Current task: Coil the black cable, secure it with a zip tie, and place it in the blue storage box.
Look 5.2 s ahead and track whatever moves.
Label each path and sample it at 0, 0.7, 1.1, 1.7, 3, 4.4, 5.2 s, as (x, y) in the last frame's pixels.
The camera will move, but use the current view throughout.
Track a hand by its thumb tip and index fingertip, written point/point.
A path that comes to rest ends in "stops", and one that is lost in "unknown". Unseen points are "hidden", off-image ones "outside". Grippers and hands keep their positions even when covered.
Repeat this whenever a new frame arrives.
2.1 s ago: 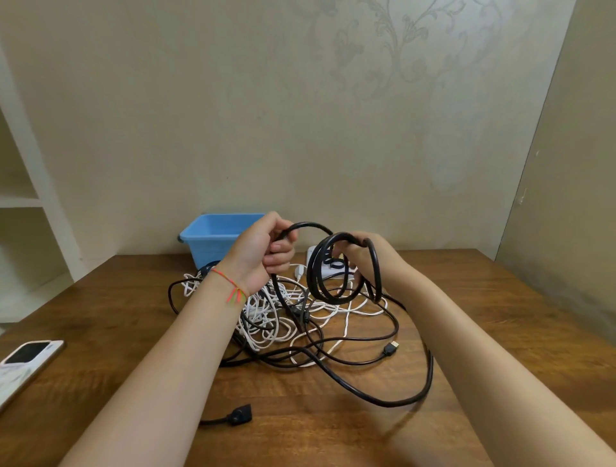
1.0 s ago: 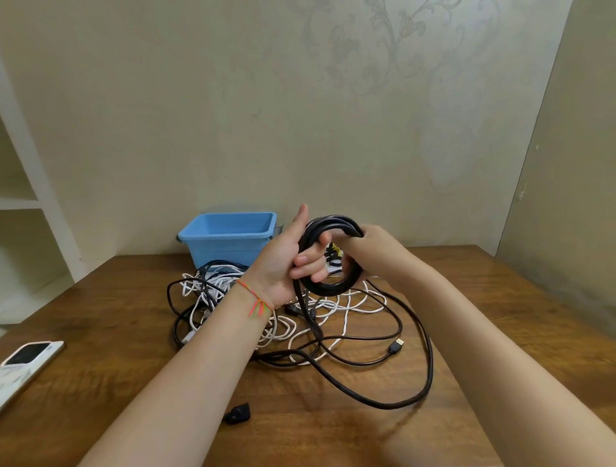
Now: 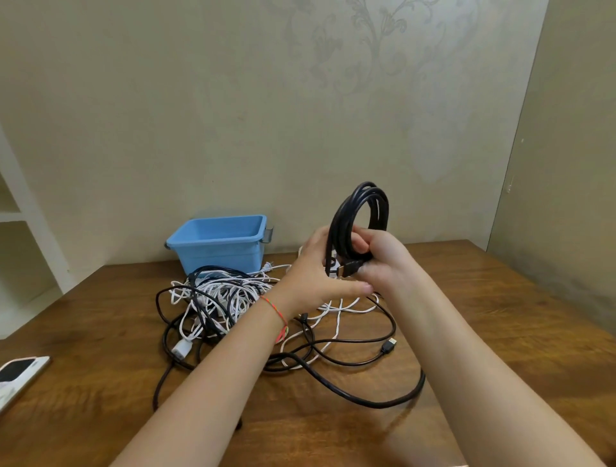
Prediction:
thick black HDMI cable: (358, 224) (324, 225) (316, 232) (318, 301) (332, 252) (363, 219) (345, 231)
left hand: (368, 284)/(362, 244) (320, 204)/(327, 241) (290, 195)/(298, 228) (336, 254)/(315, 271) (335, 260)/(327, 262) (320, 254)/(320, 271) (355, 260)/(347, 245)
right hand: (348, 225)/(336, 226) (319, 249)/(311, 244) (318, 249)/(306, 250) (315, 265)/(316, 258) (346, 233)/(337, 237) (361, 214)/(361, 214) (330, 241)/(319, 237)

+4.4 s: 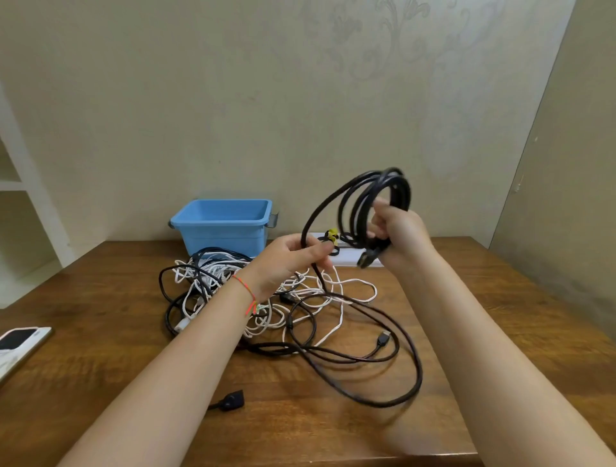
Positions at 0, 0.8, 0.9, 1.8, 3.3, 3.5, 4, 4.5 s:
thick black HDMI cable: (376, 208) (356, 219) (350, 218) (348, 248) (346, 226) (356, 220) (370, 224) (363, 232)
left hand: (331, 241)/(329, 258) (367, 248)/(359, 233) (364, 243)/(357, 225) (358, 255)/(343, 277) (349, 248)/(347, 244) (356, 251)/(353, 244) (336, 226)/(345, 226) (360, 226)/(349, 236)
right hand: (374, 203)/(374, 203) (340, 229)/(329, 224) (339, 232)/(329, 226) (363, 231)/(360, 212) (353, 234)/(347, 237) (340, 231)/(323, 231) (347, 240)/(335, 235) (345, 245)/(342, 247)

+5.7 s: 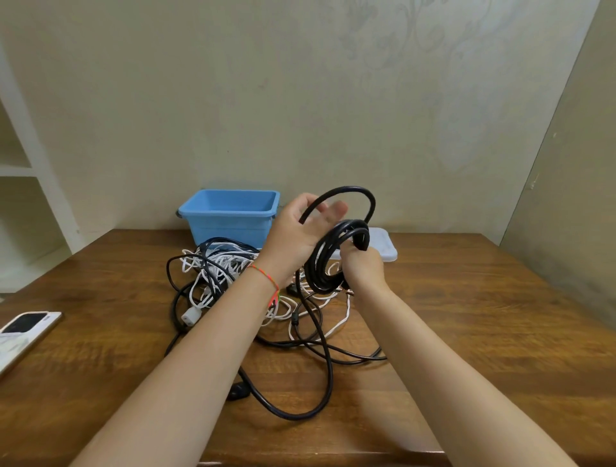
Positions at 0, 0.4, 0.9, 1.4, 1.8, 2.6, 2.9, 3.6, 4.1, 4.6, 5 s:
thick black HDMI cable: (336, 251) (347, 249) (374, 214) (374, 224) (385, 249) (323, 283) (333, 250) (313, 281) (333, 259) (337, 227) (336, 222)
left hand: (348, 199)/(331, 216) (313, 187)/(305, 226) (362, 242)/(352, 230) (341, 249)/(346, 234) (354, 256)/(361, 240) (334, 259)/(318, 261) (337, 244)/(331, 260) (322, 275)/(316, 271) (325, 248)/(319, 247) (329, 232)/(324, 230) (338, 279)/(341, 244)
right hand: (349, 239)/(337, 255) (367, 242)/(348, 248) (356, 229)/(343, 230) (326, 229)/(318, 226) (325, 238)/(312, 240) (324, 260)/(325, 252) (341, 237)/(335, 247) (330, 265)/(323, 251) (345, 246)/(339, 239) (343, 235)/(342, 226) (331, 235)/(317, 231)

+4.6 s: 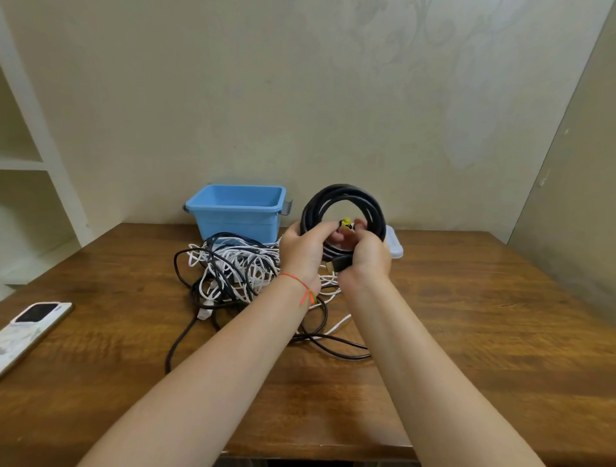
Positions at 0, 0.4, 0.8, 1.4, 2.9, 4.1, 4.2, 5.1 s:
thick black HDMI cable: (344, 222) (343, 217) (297, 216) (269, 295) (251, 232) (309, 266) (314, 255) (349, 285)
left hand: (336, 227)/(331, 226) (345, 274)/(348, 239) (297, 218)/(297, 236) (257, 282)/(261, 276) (244, 223)/(236, 222) (312, 248)/(309, 246) (312, 243)/(309, 242) (351, 262)/(350, 259)
right hand: (350, 231)/(349, 222) (337, 230)/(324, 226) (298, 232)/(283, 236) (267, 275)/(270, 269) (306, 255)/(319, 291) (331, 285)/(351, 239) (336, 269)/(360, 233) (354, 250)/(335, 233)

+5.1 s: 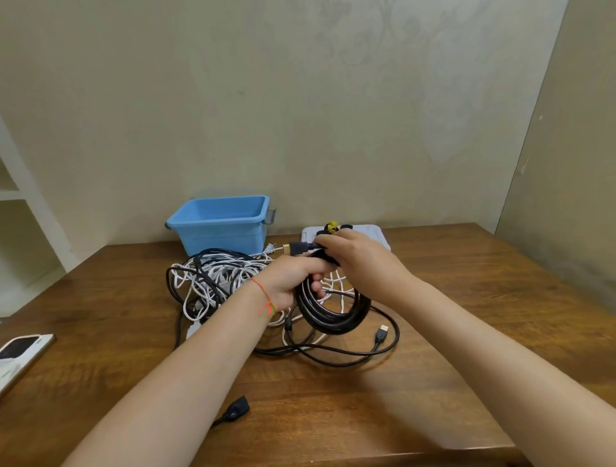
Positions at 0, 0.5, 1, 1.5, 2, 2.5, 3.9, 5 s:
thick black HDMI cable: (332, 292) (327, 294) (330, 304) (338, 278) (320, 281) (321, 286) (328, 320) (324, 313)
black hook-and-loop cable tie: hidden hidden hidden hidden (324, 238) (320, 238) (312, 254) (330, 271)
left hand: (332, 269)/(331, 265) (317, 246)/(326, 261) (325, 289)/(336, 289) (332, 248)/(327, 246) (313, 259)/(306, 258) (316, 263)/(310, 260) (310, 308)/(304, 314) (315, 274)/(319, 274)
right hand: (334, 256)/(314, 240) (332, 264)/(313, 239) (321, 298)/(314, 273) (341, 258)/(334, 254) (350, 225)/(342, 227) (328, 240)/(325, 238) (329, 260)/(324, 265) (313, 277)/(321, 287)

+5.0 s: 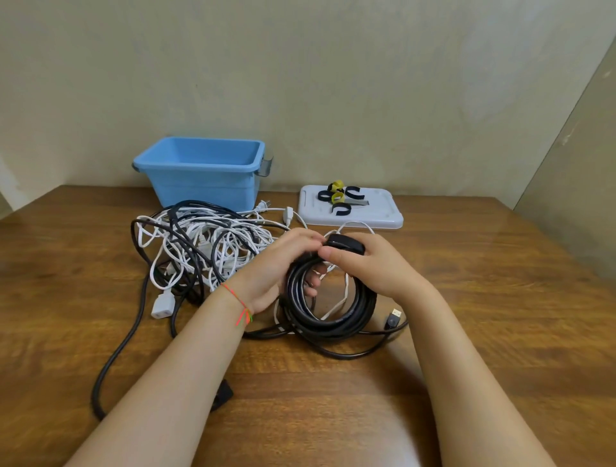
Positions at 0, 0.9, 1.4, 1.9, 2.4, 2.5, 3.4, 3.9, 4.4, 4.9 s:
black hook-and-loop cable tie: (345, 244) (342, 243) (326, 256) (322, 239) (330, 278) (330, 263) (329, 250) (346, 252) (343, 242) (333, 229)
left hand: (322, 244)/(326, 243) (313, 246)/(316, 257) (310, 246)/(318, 256) (312, 247)/(317, 254) (313, 247)/(321, 254) (314, 246)/(320, 255) (319, 244)/(323, 239) (315, 243)/(320, 239) (315, 246)/(322, 243) (322, 249)/(330, 241)
right hand: (320, 248)/(328, 261) (337, 221)/(338, 238) (320, 266)/(318, 259) (329, 251)/(333, 248) (326, 280)/(322, 278) (324, 266)/(321, 265) (324, 249)/(334, 240) (328, 258)/(337, 247) (333, 247)/(338, 239) (328, 242)/(336, 208)

